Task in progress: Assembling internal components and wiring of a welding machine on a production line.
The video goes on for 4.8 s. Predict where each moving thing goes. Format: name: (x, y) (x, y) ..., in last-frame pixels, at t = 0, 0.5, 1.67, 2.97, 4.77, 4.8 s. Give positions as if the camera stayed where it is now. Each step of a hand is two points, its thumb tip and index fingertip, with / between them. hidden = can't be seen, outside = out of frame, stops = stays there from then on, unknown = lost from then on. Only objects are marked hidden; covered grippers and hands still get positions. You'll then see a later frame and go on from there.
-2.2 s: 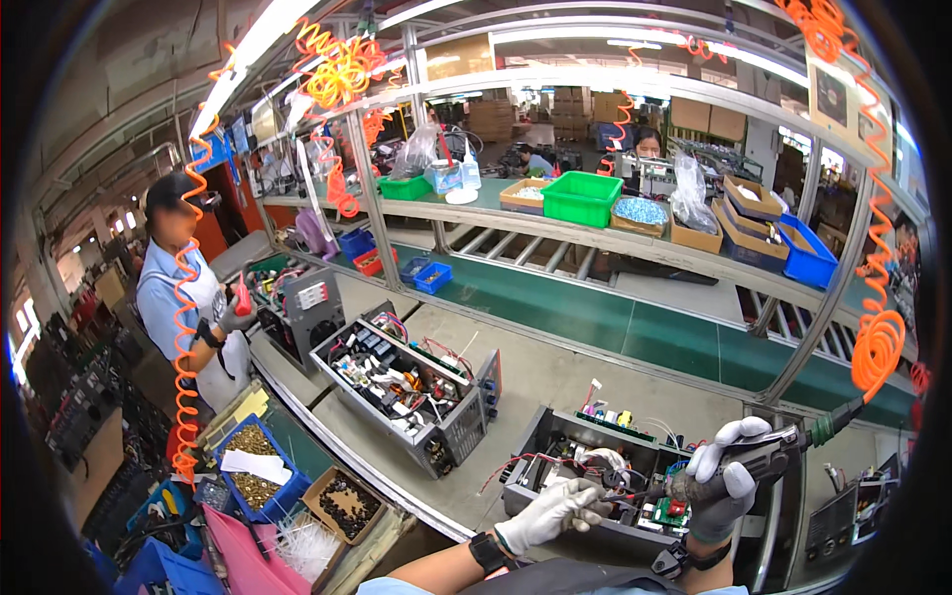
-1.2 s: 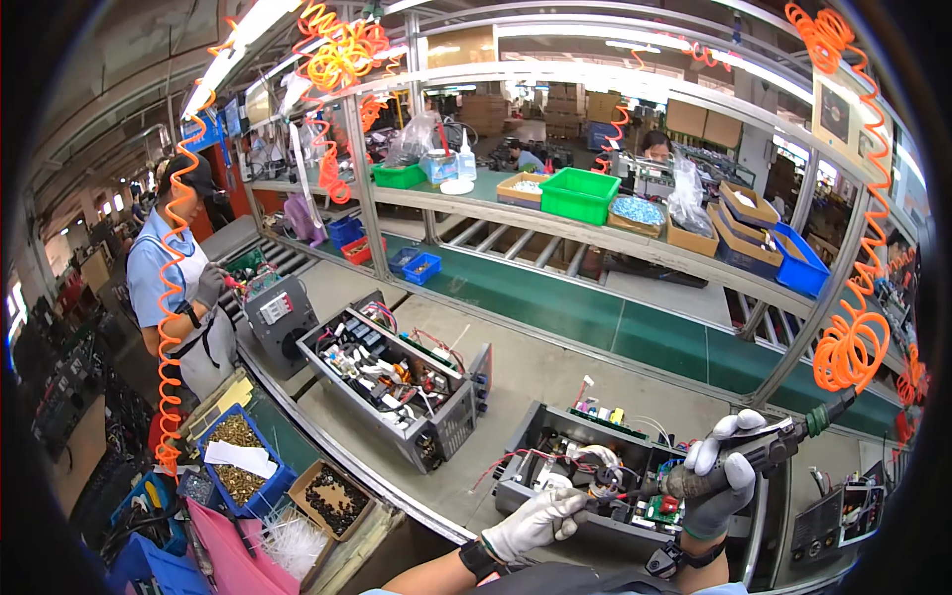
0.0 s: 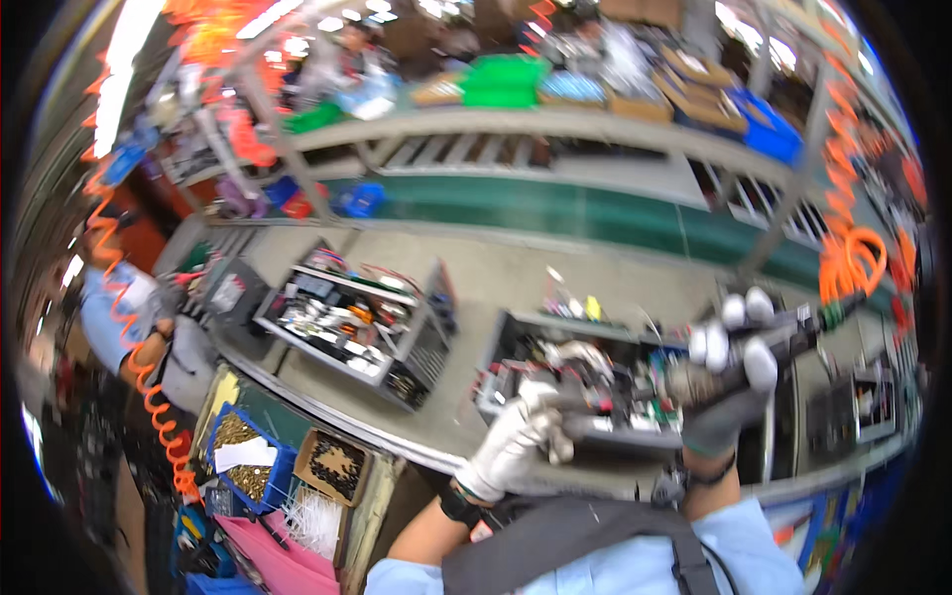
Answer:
pneumatic screwdriver: (736, 361) (762, 374) (689, 350) (646, 338) (730, 523) (722, 526)
left hand: (550, 406)/(570, 387) (608, 456)/(607, 402) (511, 382)/(513, 366) (586, 413)/(580, 407) (618, 407)/(630, 362) (608, 402)/(625, 355)
right hand: (756, 351)/(751, 291) (749, 366)/(752, 338) (666, 365)/(674, 320) (628, 379)/(624, 353) (728, 520)/(738, 505) (721, 521)/(727, 511)

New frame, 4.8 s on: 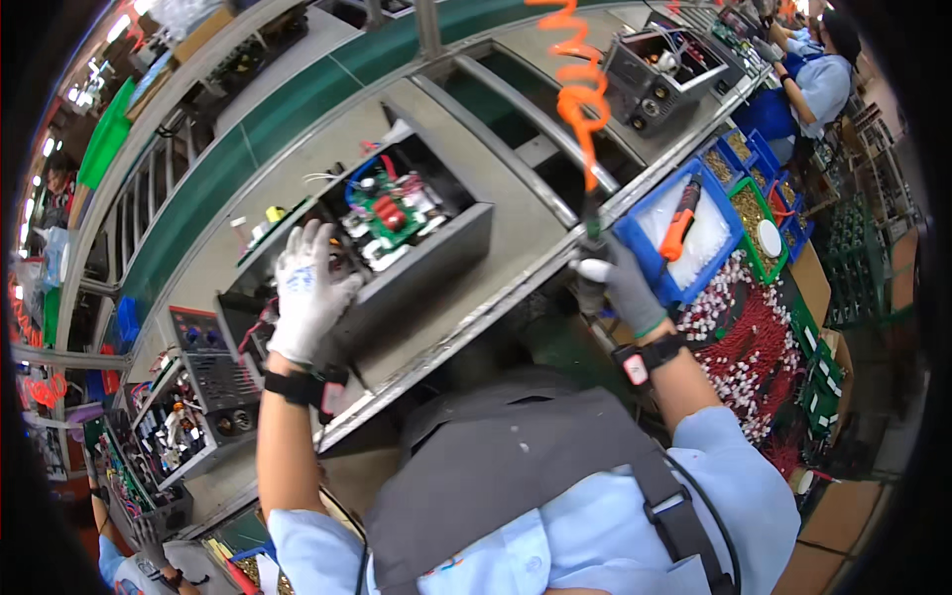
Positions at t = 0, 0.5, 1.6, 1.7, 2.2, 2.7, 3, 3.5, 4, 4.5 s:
twisted red wire with white connector: hidden hidden (402, 251) (370, 269) (361, 206) (358, 180) stops
left hand: (350, 274)/(323, 223) (364, 248)/(344, 227) (437, 298)/(422, 300) (389, 340)/(375, 333) (179, 219)/(152, 207) (357, 192)/(351, 182) (358, 195)/(349, 186) (358, 192)/(352, 181) (348, 193)/(349, 188) (347, 187)/(349, 182)
right hand: (584, 268)/(583, 253) (576, 293)/(576, 295) (432, 259)/(395, 248) (418, 263)/(377, 247) (352, 190)/(361, 184) (376, 181)/(384, 178) (377, 190)/(386, 190) (368, 191)/(374, 191) (361, 192)/(370, 196) (382, 204)/(372, 196)

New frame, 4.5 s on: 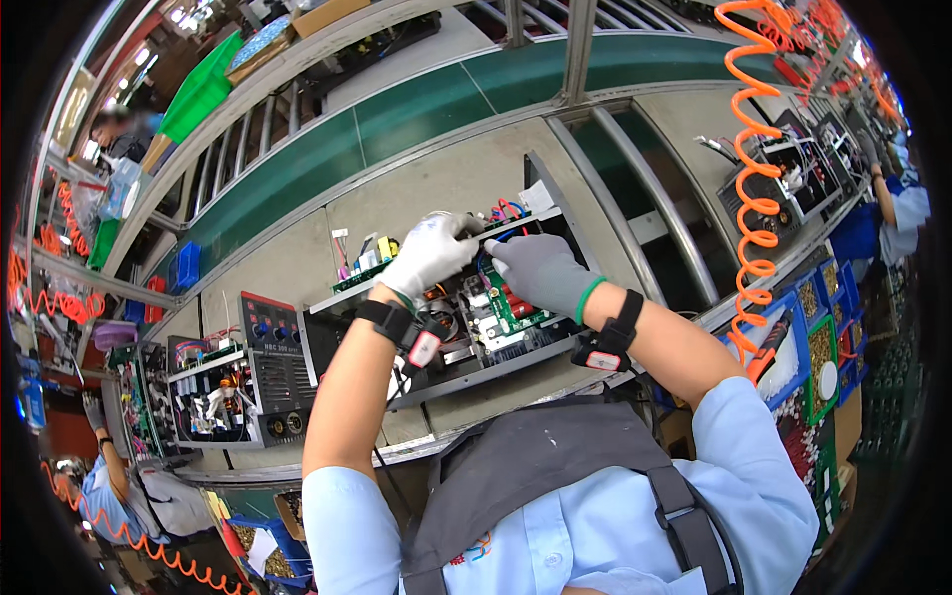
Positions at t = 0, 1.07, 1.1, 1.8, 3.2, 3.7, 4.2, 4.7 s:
twisted red wire with white connector: (485, 235) (401, 214) stops
red and black twisted lead: (330, 370) (330, 370) (330, 370) (360, 364) (432, 276) (435, 285) (429, 290) (402, 265)
left hand: (472, 240)/(473, 230) (332, 207)/(326, 206) (334, 223)/(327, 223) (318, 395)/(307, 368) (411, 292)/(405, 262) (413, 276)/(414, 261) (409, 280)/(413, 262) (426, 273)/(426, 256)
right hand: (504, 269)/(494, 253) (504, 303)/(490, 268) (505, 299)/(492, 264) (398, 380)/(401, 371) (453, 289)/(453, 282) (453, 303)/(455, 294) (447, 305)/(458, 304) (452, 307)/(461, 306)

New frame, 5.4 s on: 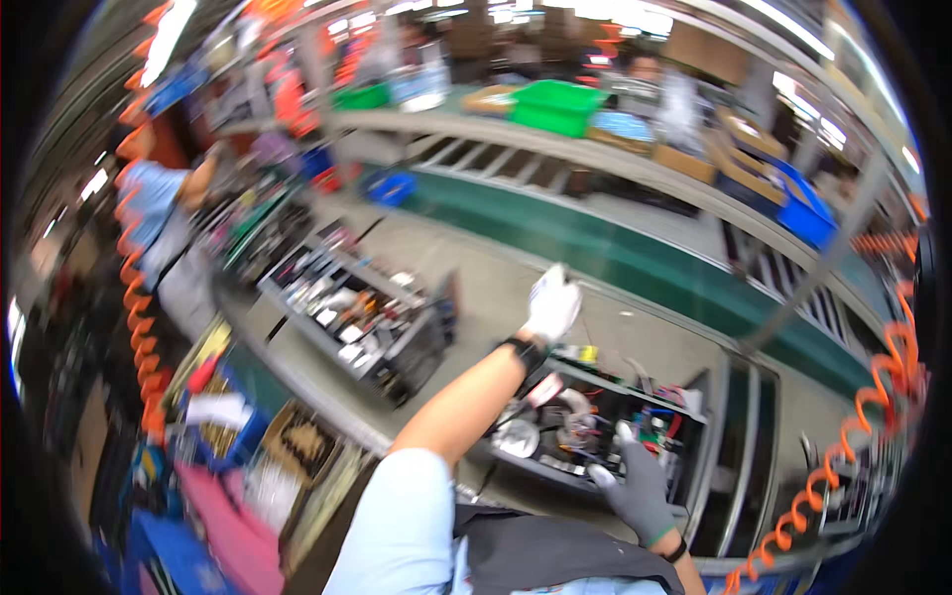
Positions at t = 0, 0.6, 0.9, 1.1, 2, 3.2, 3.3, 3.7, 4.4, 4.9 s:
red and black twisted lead: (580, 324) hidden hidden hidden hidden (565, 341) stops
left hand: (570, 286)/(566, 286) (331, 327)/(289, 296) (273, 373)/(283, 369) (283, 396)/(295, 390) (190, 383)/(193, 374) (230, 370)/(252, 336) (333, 380)/(338, 355) (518, 420)/(523, 408) (552, 488)/(559, 471) (386, 407)/(386, 395)
right hand: (590, 469)/(617, 428) (531, 485)/(545, 447) (514, 466)/(537, 452) (528, 460)/(544, 440) (516, 473)/(537, 447) (485, 457)/(493, 438) (479, 464)/(491, 435) outside outside outside

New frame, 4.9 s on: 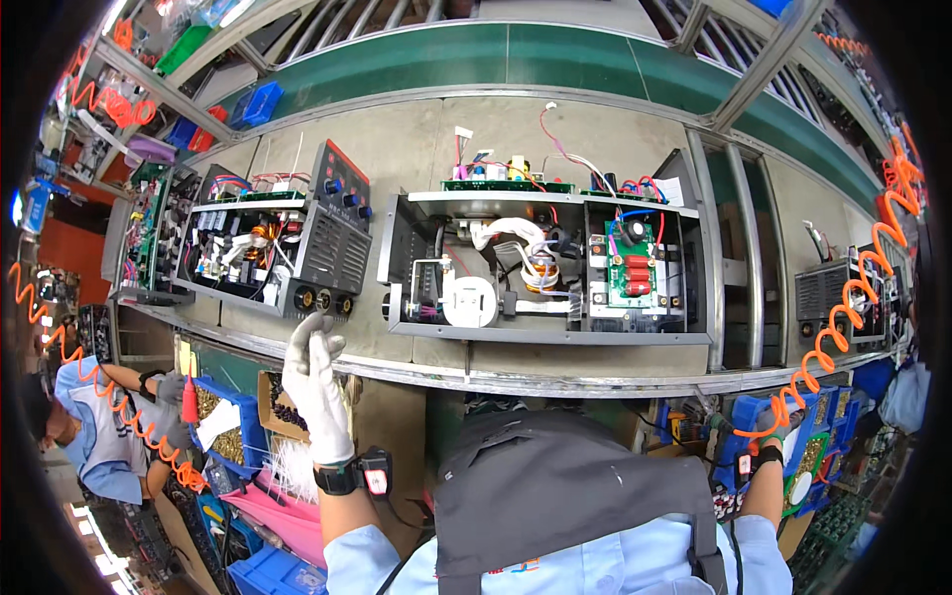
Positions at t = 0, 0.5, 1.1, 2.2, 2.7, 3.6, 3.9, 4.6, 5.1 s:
white cable tie: hidden hidden (868, 401) (221, 432) (253, 396) (242, 397) (243, 398) (230, 371) hidden
white cable tie: hidden hidden hidden (222, 437) (254, 406) (244, 408) (245, 408) hidden hidden
left hand: (312, 333)/(312, 316) (367, 275)/(372, 258) (331, 336)/(332, 319) (211, 406)/(221, 394) (247, 397)/(263, 388) (241, 397)/(249, 387) (241, 398)/(251, 389) (227, 367)/(232, 356) (167, 411)/(172, 403)
right hand: (765, 418)/(768, 420) (782, 420)/(782, 421) (870, 419)/(875, 407) (292, 310)/(260, 271) (284, 299)/(265, 270) (283, 302)/(266, 272) (289, 301)/(270, 271) (280, 296)/(249, 262) (305, 271)/(288, 229)

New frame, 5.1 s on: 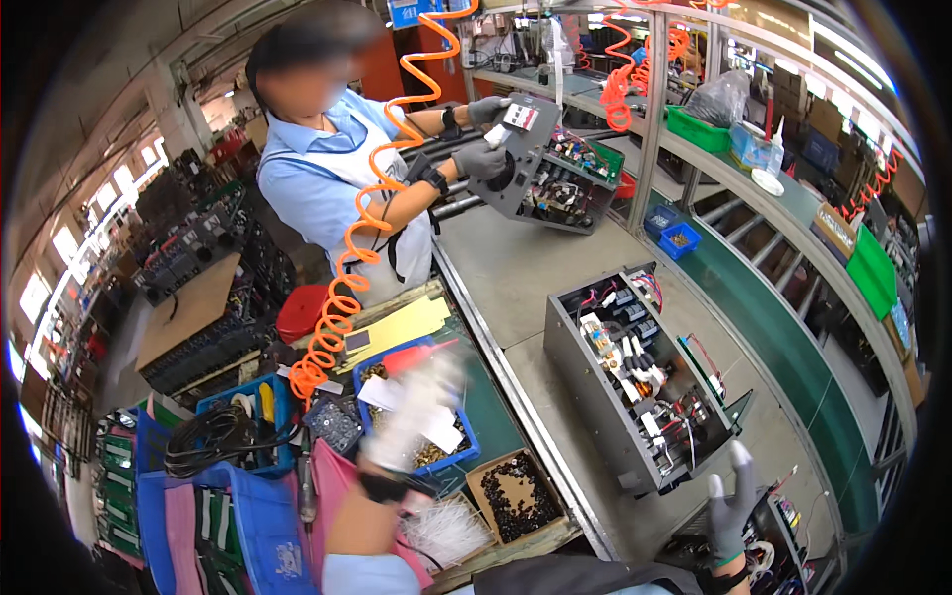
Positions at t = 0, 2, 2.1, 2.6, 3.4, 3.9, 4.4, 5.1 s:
white cable tie: hidden hidden (797, 569) (778, 555) (767, 558) (758, 571) (756, 566) (753, 575)
left hand: (429, 375)/(442, 376) (744, 573)/(761, 562) (747, 569)/(763, 555) (785, 535)/(794, 516) (753, 574)/(760, 564) (748, 576)/(744, 575) (743, 579)/(743, 577) (745, 571)/(747, 554)

